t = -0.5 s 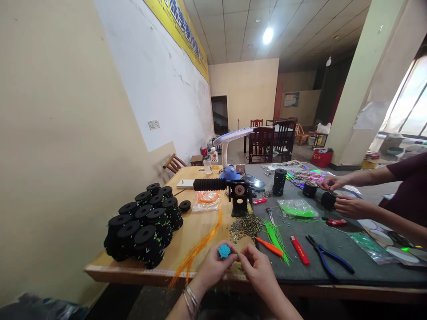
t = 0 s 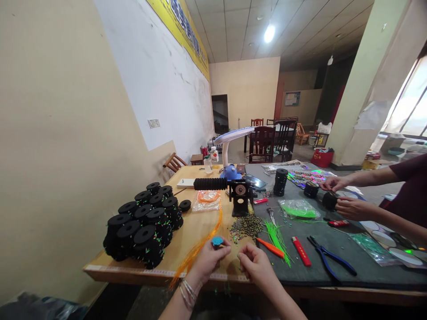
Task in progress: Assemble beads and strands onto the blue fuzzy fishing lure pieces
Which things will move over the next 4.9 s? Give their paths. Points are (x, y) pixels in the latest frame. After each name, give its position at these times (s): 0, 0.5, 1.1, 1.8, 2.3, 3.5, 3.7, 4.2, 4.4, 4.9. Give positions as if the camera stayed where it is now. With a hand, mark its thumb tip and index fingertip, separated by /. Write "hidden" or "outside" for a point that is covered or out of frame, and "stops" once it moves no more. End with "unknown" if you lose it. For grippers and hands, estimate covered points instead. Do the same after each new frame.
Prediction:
blue fuzzy lure piece: (217, 241) (221, 246) (216, 235) (221, 236) (222, 241) (226, 250) (229, 254) (223, 244) (224, 245) (219, 242)
left hand: (233, 247)/(228, 247) (230, 241)/(230, 237) (231, 231)/(229, 230) (233, 234)/(233, 232) (237, 239)/(236, 235) (238, 244)/(240, 246) (237, 249)/(242, 249) (236, 239)/(234, 246) (236, 241)/(234, 249) (232, 240)/(229, 249)
right hand: (237, 254)/(241, 258) (236, 239)/(241, 247) (232, 233)/(232, 237) (237, 231)/(240, 239) (244, 241)/(245, 248) (239, 243)/(243, 252) (237, 242)/(242, 252) (239, 243)/(240, 247) (239, 246)/(240, 253) (260, 243)/(260, 245)

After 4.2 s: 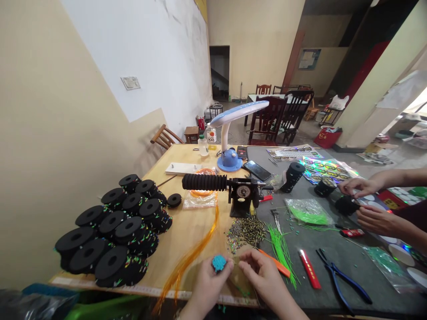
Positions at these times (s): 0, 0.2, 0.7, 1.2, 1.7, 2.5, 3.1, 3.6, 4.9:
blue fuzzy lure piece: (219, 263) (220, 265) (215, 263) (215, 260) (214, 261) (219, 266) (219, 261) (218, 262) (232, 266)
orange needle tool: (277, 265) (277, 265) (269, 259) (274, 247) (250, 270) (248, 271) (246, 273) (242, 268) (242, 265)
right hand: (239, 264)/(239, 266) (238, 265)/(239, 272) (262, 260)/(263, 261) (273, 252)/(274, 253) (246, 271)/(243, 269) (242, 272)/(235, 267) (244, 276)/(234, 270) (243, 271)/(235, 263) (245, 268)/(239, 266)

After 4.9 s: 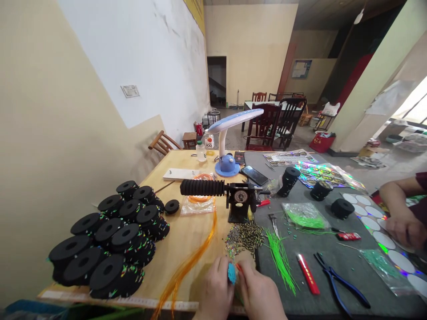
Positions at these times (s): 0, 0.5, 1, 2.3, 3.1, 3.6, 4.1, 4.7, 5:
blue fuzzy lure piece: (231, 273) (220, 264) (222, 267) (231, 283) (228, 272) (229, 274) (224, 270) stops
orange needle tool: (240, 272) (245, 273) (250, 276) (266, 296) (256, 285) (271, 269) (273, 272) stops
blue-handled pliers: (334, 276) (334, 276) (334, 276) (334, 276) (334, 276) (334, 276) (332, 280) (270, 293) (261, 290)
left hand: (228, 271)/(233, 269) (233, 262)/(230, 269) (236, 266)/(234, 271) (246, 285)/(244, 289) (245, 276)/(241, 281) (246, 276)/(241, 282) (244, 274)/(239, 278) (242, 269)/(239, 273) (243, 270)/(239, 275)
right hand: (244, 275)/(238, 273) (242, 272)/(242, 283) (244, 275)/(243, 285) (256, 293)/(255, 303) (254, 285)/(248, 294) (274, 274)/(265, 262) (332, 288)/(341, 276) (274, 304)/(264, 286) (265, 304)/(254, 289)

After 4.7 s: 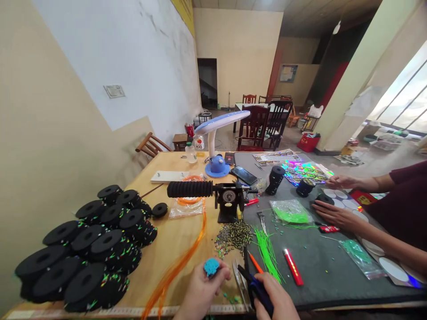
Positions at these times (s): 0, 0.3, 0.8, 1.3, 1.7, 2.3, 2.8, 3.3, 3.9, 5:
blue fuzzy lure piece: (211, 267) (211, 267) (212, 266) (220, 277) (220, 277) (231, 276) (222, 280) (212, 279) (209, 275) (215, 278)
blue-handled pliers: (257, 288) (248, 285) (246, 286) (249, 280) (250, 275) (273, 293) (314, 269) (320, 271) stops
silver thread snips: (241, 284) (241, 284) (241, 284) (241, 284) (241, 284) (241, 284) (241, 284) (240, 278) (248, 275) (239, 275)
left hand: (229, 267)/(227, 271) (230, 267)/(227, 273) (231, 268)/(227, 272) (232, 277)/(231, 279) (232, 276)/(231, 278) (248, 276)/(244, 280) (241, 278)/(236, 282) (231, 275)/(227, 280) (226, 271)/(223, 277) (234, 276)/(229, 282)
right hand: (261, 298)/(252, 282) (253, 299)/(242, 285) (247, 297)/(240, 289) (244, 284)/(244, 290) (245, 279)/(244, 283) (270, 299)/(264, 291) (311, 270)/(315, 261) (244, 290)/(239, 286) (248, 276)/(246, 273) (239, 280)/(240, 295)

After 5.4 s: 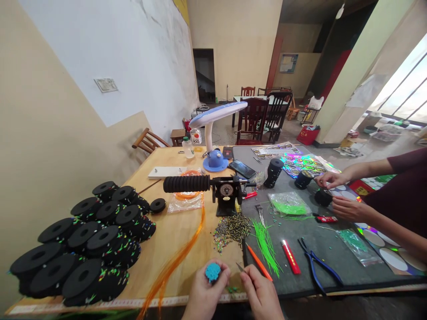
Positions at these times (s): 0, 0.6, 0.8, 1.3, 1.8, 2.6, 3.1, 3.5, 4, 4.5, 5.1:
silver thread snips: (241, 268) (235, 282) stops
red lighter: (290, 256) (290, 256) (289, 251) (267, 260) (242, 269) (240, 268) (246, 270) (287, 247) (293, 250) stops
right hand: (240, 274)/(241, 285) (266, 261)/(263, 255) (287, 251)/(288, 248) (262, 261)/(260, 257) (240, 247)/(238, 279) (238, 248)/(238, 277) (245, 248)/(241, 277) (282, 246)/(283, 247) (261, 260)/(261, 244) (232, 271)/(223, 266) (235, 270)/(231, 266)

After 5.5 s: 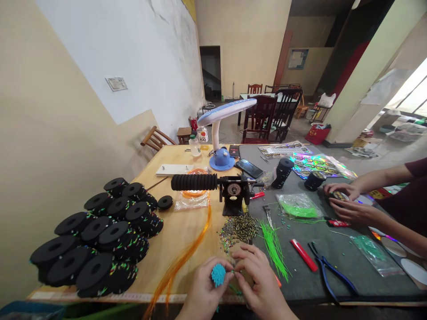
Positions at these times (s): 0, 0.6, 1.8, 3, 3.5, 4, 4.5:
blue fuzzy lure piece: (218, 275) (216, 274) (206, 314) outside outside outside outside
left hand: (232, 273)/(231, 275) (232, 278)/(229, 281) (212, 311)/(217, 307) outside outside/(194, 319) (184, 314)/(189, 315) outside
right hand: (240, 273)/(236, 274) (238, 274)/(233, 276) (234, 279)/(222, 273) (196, 291)/(184, 281) (200, 319)/(186, 315) (210, 315)/(190, 316) outside

